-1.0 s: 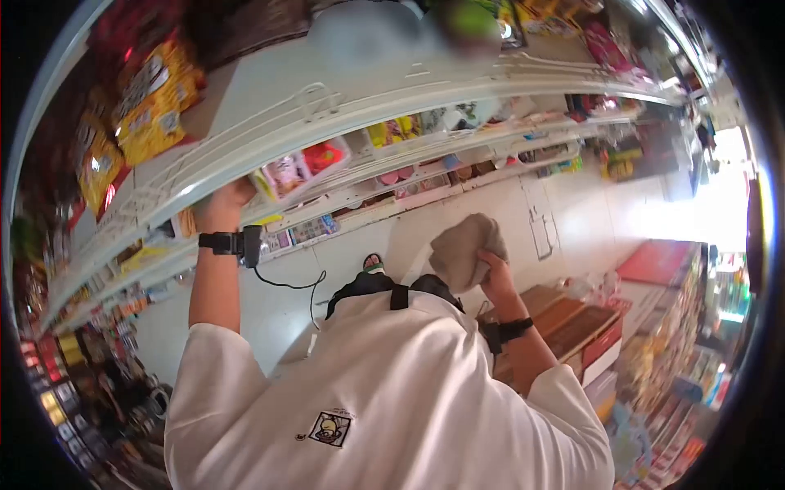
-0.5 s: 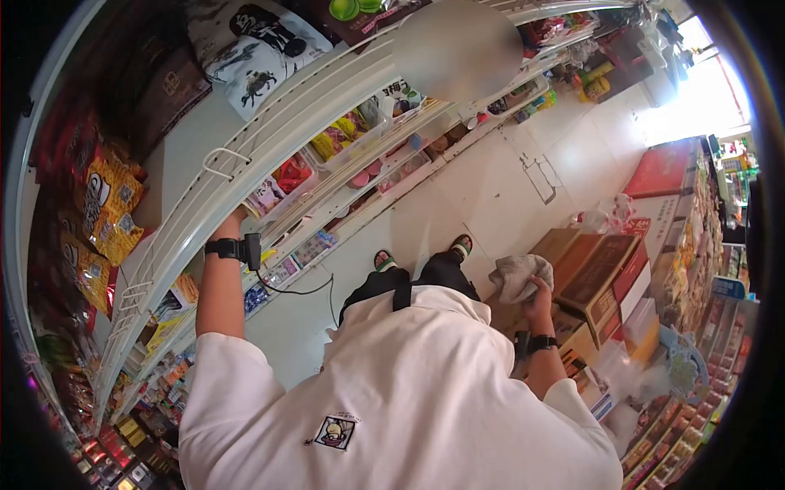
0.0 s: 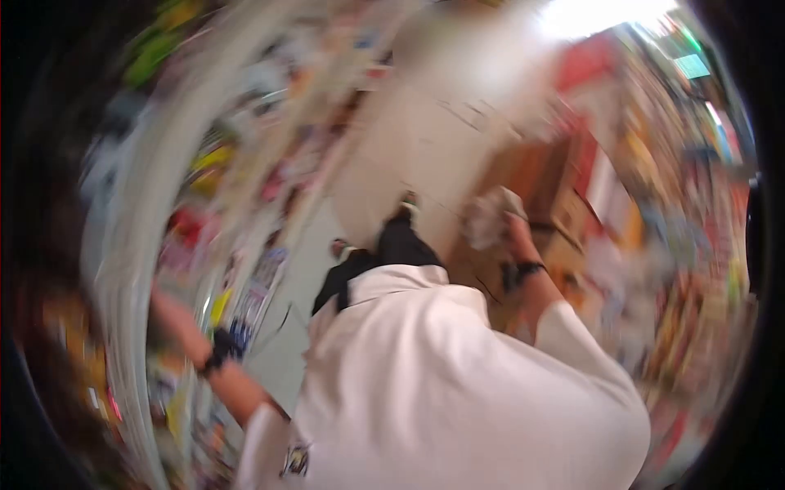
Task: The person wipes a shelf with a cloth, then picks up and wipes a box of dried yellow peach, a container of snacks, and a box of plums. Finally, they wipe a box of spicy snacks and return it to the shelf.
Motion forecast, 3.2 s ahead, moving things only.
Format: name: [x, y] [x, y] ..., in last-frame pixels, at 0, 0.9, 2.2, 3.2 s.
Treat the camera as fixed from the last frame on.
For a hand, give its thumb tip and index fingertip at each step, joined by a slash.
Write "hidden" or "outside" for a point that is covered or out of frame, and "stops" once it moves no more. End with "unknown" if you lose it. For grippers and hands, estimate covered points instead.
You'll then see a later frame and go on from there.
gray cleaning cloth: [488, 218] hidden hidden [417, 148]
open yellow box of dried peach: hidden [596, 305] [583, 285] [380, 173]
left hand: [165, 287]/[152, 277] [547, 285]/[545, 282] [542, 273]/[555, 265] [367, 217]/[360, 178]
right hand: [504, 213]/[499, 205] [461, 367]/[466, 357] [508, 387]/[504, 378] [411, 186]/[413, 156]

